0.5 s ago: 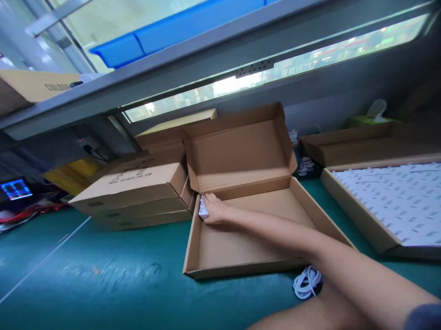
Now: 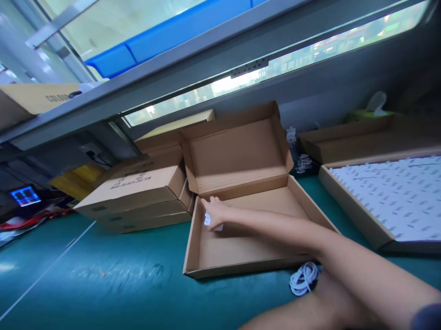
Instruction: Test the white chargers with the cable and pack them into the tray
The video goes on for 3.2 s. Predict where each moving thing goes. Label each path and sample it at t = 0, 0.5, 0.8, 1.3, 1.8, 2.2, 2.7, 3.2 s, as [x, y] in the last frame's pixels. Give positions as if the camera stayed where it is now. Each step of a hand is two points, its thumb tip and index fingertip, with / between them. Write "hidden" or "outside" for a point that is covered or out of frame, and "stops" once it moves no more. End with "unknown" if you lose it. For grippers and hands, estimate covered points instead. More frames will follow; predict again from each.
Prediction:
bunch of white chargers: [212, 221] [413, 252] outside outside outside outside outside outside
coiled white cable: hidden [302, 267] [304, 263] [325, 267] [329, 255] [331, 272] [330, 262] [328, 269]
right hand: [211, 232]/[203, 205] [429, 295]/[366, 212] outside/[437, 254] outside/[401, 257] outside/[405, 263] outside/[405, 258] outside/[406, 260] outside/[406, 256]

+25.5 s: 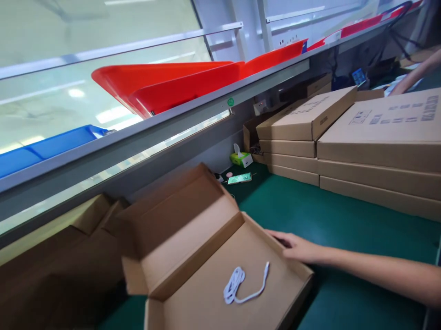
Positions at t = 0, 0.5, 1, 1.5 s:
empty open cardboard tray box: [217, 270] [276, 230] [221, 267] hidden

